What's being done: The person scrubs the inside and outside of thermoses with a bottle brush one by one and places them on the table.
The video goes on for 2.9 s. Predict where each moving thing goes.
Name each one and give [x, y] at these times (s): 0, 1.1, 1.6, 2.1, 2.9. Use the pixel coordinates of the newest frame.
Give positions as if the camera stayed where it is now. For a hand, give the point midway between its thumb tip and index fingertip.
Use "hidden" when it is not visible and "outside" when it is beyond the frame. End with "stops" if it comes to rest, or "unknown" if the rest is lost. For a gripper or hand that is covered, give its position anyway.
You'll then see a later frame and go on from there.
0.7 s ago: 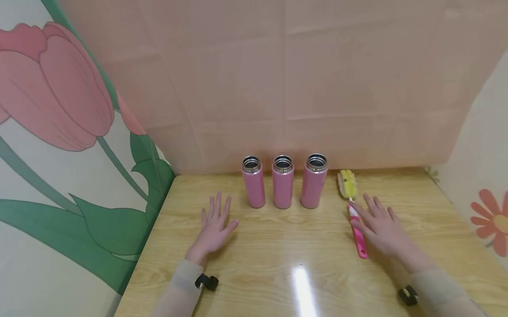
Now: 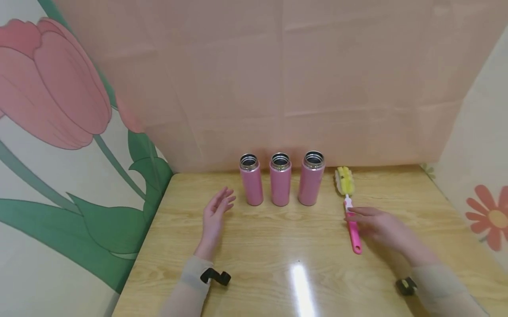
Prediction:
bottle brush with pink handle and yellow sponge: [349, 209] [344, 211] [358, 196] [340, 173] [308, 134]
left hand: [236, 192] [242, 195] [246, 188] [254, 178] [258, 176]
right hand: [362, 225] [354, 231] [372, 201] unknown

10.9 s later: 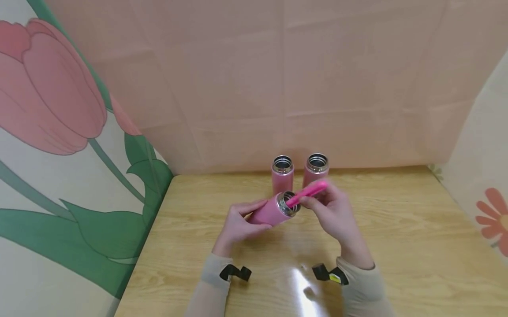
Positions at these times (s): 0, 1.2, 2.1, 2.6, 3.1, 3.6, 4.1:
pink thermos: [272, 212] [272, 225] [272, 223] [272, 222] [272, 221] [269, 216] [268, 217]
bottle brush with pink handle and yellow sponge: [286, 205] [307, 203] [316, 199] [322, 197] [327, 197] [316, 199] [309, 204]
right hand: [313, 196] [341, 186] [356, 178] [364, 174] [369, 176] [356, 182] [348, 192]

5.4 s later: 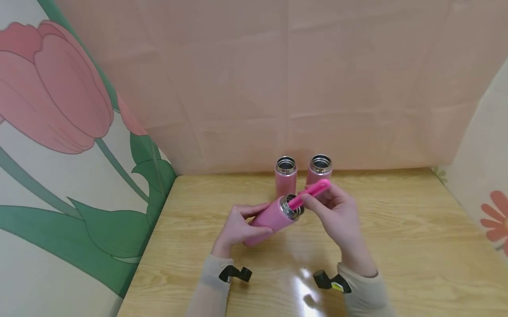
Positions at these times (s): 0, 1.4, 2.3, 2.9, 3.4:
pink thermos: [272, 219] [272, 221] [265, 223] stops
bottle brush with pink handle and yellow sponge: [288, 207] [317, 198] [328, 196] [339, 195] [344, 194]
right hand: [314, 194] [357, 176] [374, 176] [387, 175] [394, 175]

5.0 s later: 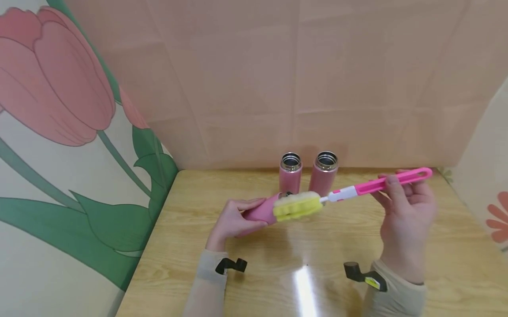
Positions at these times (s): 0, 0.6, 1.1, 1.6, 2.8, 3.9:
bottle brush with pink handle and yellow sponge: [352, 191] [349, 187] [347, 184] [349, 181] [355, 180] [355, 182]

